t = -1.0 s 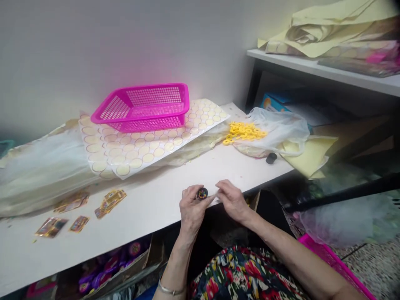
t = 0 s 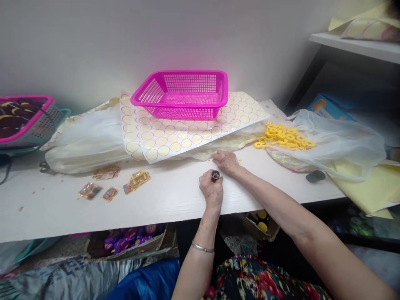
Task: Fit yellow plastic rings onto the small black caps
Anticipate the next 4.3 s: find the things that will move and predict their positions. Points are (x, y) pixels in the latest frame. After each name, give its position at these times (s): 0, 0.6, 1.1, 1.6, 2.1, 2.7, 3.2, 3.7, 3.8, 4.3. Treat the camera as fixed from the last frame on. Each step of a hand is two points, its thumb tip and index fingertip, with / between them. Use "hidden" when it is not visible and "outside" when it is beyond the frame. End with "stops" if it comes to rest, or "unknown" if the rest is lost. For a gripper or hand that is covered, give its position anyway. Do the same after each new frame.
right hand: (215, 159)/(215, 161) (218, 173)/(216, 176) (209, 159)/(210, 162) (214, 158)/(214, 160) (220, 168)/(219, 169) (242, 148)/(241, 151) (229, 153)/(226, 155) (226, 154)/(224, 156) (226, 156)/(222, 159) (222, 173)/(217, 175)

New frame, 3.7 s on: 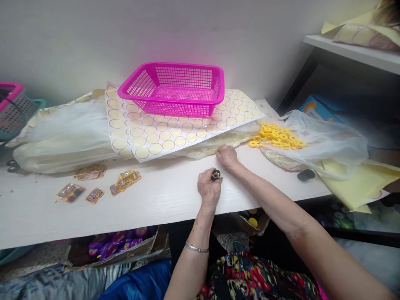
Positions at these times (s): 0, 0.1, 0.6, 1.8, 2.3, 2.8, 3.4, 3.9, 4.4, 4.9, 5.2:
small dark cap with yellow insert: (216, 175) (216, 175) (213, 174) (231, 182) (234, 187) (234, 184) (234, 184) (234, 185) stops
yellow plastic ring with tab: hidden hidden hidden (246, 170) (239, 187) (250, 171) (253, 177) (253, 177) hidden hidden hidden
left hand: (220, 178)/(217, 170) (220, 178)/(217, 170) (218, 177)/(216, 168) (237, 191)/(236, 180) (243, 194)/(240, 184) (240, 196)/(237, 184) (240, 196)/(236, 183) (241, 196)/(237, 184) (242, 195)/(238, 184) (241, 192)/(238, 188) (240, 193)/(237, 189)
right hand: (221, 153)/(219, 155) (221, 155)/(217, 158) (217, 173)/(212, 174) (246, 174)/(241, 165) (237, 191)/(232, 184) (246, 175)/(246, 172) (239, 157)/(236, 160) (247, 157)/(246, 159) (242, 178)/(241, 180) (238, 184)/(236, 188) (239, 186)/(235, 187)

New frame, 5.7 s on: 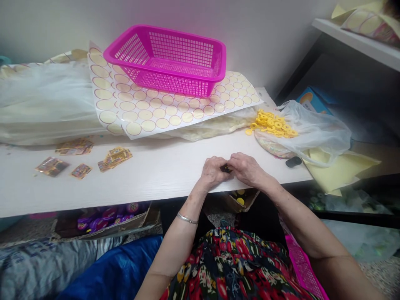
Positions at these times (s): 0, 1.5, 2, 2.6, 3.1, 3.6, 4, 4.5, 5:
yellow plastic ring with tab: hidden (244, 153) (230, 165) (232, 167) (233, 166) (231, 168) (231, 167) (233, 169) (235, 166)
left hand: (232, 174)/(229, 170) (226, 173)/(230, 161) (223, 160)/(223, 163) (229, 162)/(230, 164) (229, 159)/(229, 165) (231, 160)/(229, 167) stops
right hand: (232, 166)/(229, 169) (241, 155)/(243, 155) (227, 170)/(227, 166) (232, 160)/(228, 165) (230, 159)/(229, 164) (230, 162)/(229, 165) (231, 161)/(227, 164) (232, 161)/(231, 166) (228, 170)/(230, 167)

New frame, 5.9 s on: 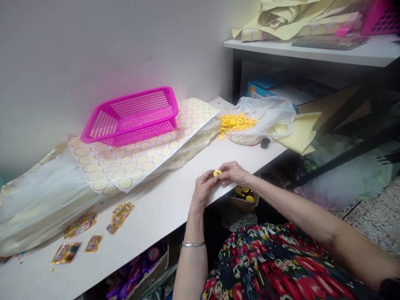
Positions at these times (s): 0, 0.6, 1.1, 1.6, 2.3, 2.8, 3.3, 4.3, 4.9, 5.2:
yellow plastic ring with tab: (217, 172) (218, 174) (218, 175) (223, 175) hidden hidden (228, 166) (220, 176) stops
right hand: (215, 177)/(219, 174) (221, 178)/(220, 176) (221, 179)/(215, 175) (223, 176)/(224, 174) (225, 177)/(222, 177) (225, 176)/(223, 180) (233, 166)/(234, 162) (218, 180)/(218, 175) stops

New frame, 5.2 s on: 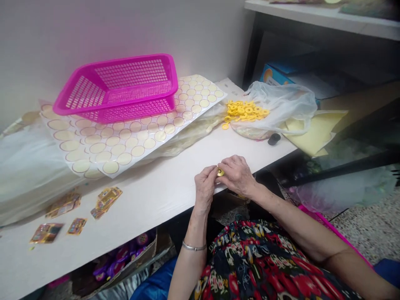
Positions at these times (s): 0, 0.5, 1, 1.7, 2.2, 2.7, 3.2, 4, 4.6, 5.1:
small dark cap with yellow insert: (220, 173) (220, 174) (215, 171) (207, 160) (203, 161) (204, 167) (200, 166) (202, 168) (215, 176) (251, 194)
yellow plastic ring with tab: (221, 172) (220, 171) (216, 169) (207, 158) (204, 159) (206, 165) (201, 163) (202, 166) (215, 174) hidden
right hand: (218, 177)/(220, 171) (224, 164)/(224, 173) (213, 159)/(216, 167) (203, 149)/(205, 157) (207, 151)/(205, 162) (217, 162)/(215, 163) (203, 160)/(207, 165) (200, 157)/(205, 161) (226, 169)/(215, 167) (254, 207)/(241, 187)

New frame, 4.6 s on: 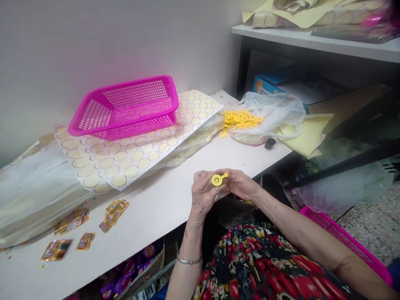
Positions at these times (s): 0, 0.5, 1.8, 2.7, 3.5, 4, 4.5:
small dark cap with yellow insert: (217, 182) (252, 197) hidden hidden hidden hidden hidden
small black cap: (270, 143) (270, 143) (270, 143) (268, 143) (226, 176) (178, 208) (156, 203)
left hand: (223, 186)/(219, 175) (255, 201)/(257, 198) (193, 216)/(192, 216) (260, 169)/(258, 167) (237, 180)/(227, 172) (188, 209)/(181, 203) (161, 207)/(154, 201)
right hand: (227, 174)/(217, 173) (255, 209)/(242, 191) (248, 190)/(246, 190) (270, 146)/(268, 140) (263, 153)/(261, 155) (207, 174)/(209, 177) (154, 192)/(154, 197)

